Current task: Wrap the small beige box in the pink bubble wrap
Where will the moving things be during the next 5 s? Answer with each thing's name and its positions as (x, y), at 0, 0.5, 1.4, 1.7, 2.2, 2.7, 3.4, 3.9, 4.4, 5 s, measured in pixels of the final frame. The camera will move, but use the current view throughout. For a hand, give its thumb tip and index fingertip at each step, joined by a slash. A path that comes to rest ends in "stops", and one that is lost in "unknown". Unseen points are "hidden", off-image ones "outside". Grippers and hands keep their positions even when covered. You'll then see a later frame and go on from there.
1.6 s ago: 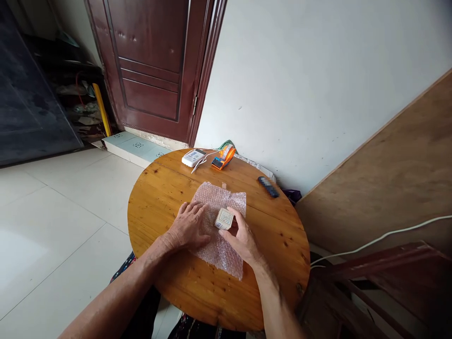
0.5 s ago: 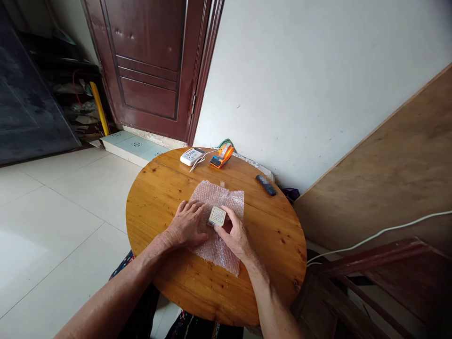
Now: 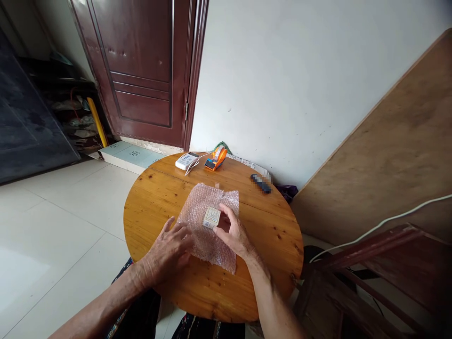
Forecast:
pink bubble wrap sheet: (210, 229) (214, 211) (214, 211) (214, 210) (212, 206) (211, 203) (207, 204) (220, 203) (222, 215) (218, 209)
left hand: (185, 251)/(192, 250) (199, 214)/(202, 216) (207, 212)/(206, 214) (204, 214)/(205, 214) (204, 213)/(205, 214) (192, 211)/(197, 201) (189, 211)/(186, 207) (206, 219)/(210, 220) (211, 222)/(209, 223) (213, 223)/(215, 225)
right hand: (217, 228)/(218, 204) (238, 210)/(229, 200) (220, 217)/(221, 220) (220, 216)/(222, 222) (220, 220)/(216, 215) (207, 225)/(203, 215) (209, 220)/(204, 218) (209, 223)/(206, 211) (237, 228)/(242, 218) (222, 217)/(230, 205)

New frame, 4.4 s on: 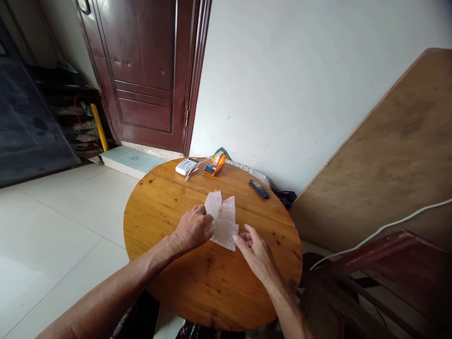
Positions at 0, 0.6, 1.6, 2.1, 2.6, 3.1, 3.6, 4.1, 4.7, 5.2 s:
pink bubble wrap sheet: (222, 220) (220, 216) (215, 209) (215, 212) (213, 211) (214, 210) (215, 208) (215, 213) (212, 228) (212, 229)
left hand: (210, 228)/(209, 228) (213, 228)/(214, 230) (212, 225)/(214, 210) (209, 228)/(216, 212) (211, 228)/(219, 222) (210, 230)/(219, 223) (208, 229)/(219, 221) (209, 226)/(211, 221) (211, 226)/(212, 217) (202, 233)/(213, 220)
right hand: (237, 233)/(241, 224) (222, 222)/(230, 210) (212, 231)/(211, 207) (225, 219)/(224, 207) (224, 213)/(223, 205) (214, 206)/(217, 208) (214, 206)/(218, 209) (215, 212)/(215, 213) (212, 232)/(209, 227) (214, 233)/(211, 229)

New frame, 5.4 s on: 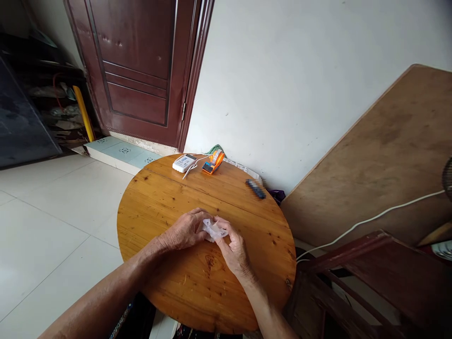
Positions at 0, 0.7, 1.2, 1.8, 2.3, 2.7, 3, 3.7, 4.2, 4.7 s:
pink bubble wrap sheet: (214, 230) (207, 224) stops
left hand: (204, 232)/(214, 222) (202, 222)/(201, 223) (206, 224)/(205, 215) (205, 228)/(207, 217) (205, 230)/(208, 219) (206, 232)/(208, 221) (206, 232)/(211, 218) (206, 224)/(206, 216) (211, 221)/(205, 200) (211, 216)/(204, 199)
right hand: (216, 231)/(213, 225) (208, 227)/(206, 210) (207, 226)/(211, 207) (217, 213)/(210, 209) (212, 216)/(209, 212) (211, 216)/(209, 212) (210, 216)/(208, 212) (210, 221)/(208, 214) (209, 226)/(209, 213) (215, 217)/(212, 206)

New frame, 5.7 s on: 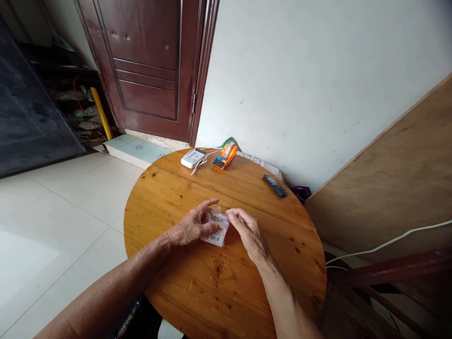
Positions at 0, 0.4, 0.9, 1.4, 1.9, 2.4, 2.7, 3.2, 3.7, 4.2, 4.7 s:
pink bubble wrap sheet: (218, 227) (217, 227) (218, 230) (218, 229) (215, 224) (216, 222) (216, 221) (215, 222) (215, 221) (216, 217) (216, 217)
left hand: (222, 226)/(219, 201) (223, 228)/(219, 199) (224, 230)/(221, 199) (223, 224)/(219, 199) (216, 210)/(214, 199) (211, 221)/(214, 214) (210, 219)/(213, 212) (208, 225)/(216, 213) (209, 225)/(218, 213) (210, 227)/(219, 218) (212, 227)/(218, 219)
right hand: (229, 212)/(225, 216) (224, 212)/(222, 217) (219, 213)/(218, 213) (223, 211)/(220, 214) (220, 211)/(215, 213) (223, 210)/(218, 211) (224, 212)/(218, 213) (224, 215)/(218, 215) (223, 220)/(217, 218) (222, 225)/(215, 225) (219, 223)/(219, 208)

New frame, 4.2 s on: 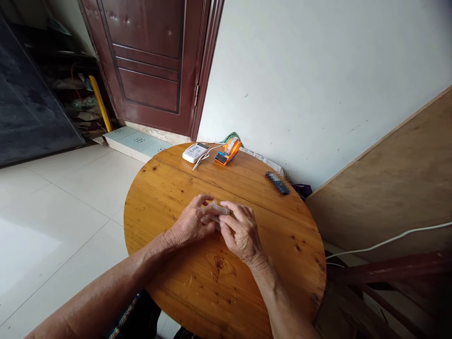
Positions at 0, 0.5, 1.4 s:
right hand: (224, 222)/(217, 222) (221, 220)/(221, 205) (221, 220)/(216, 213)

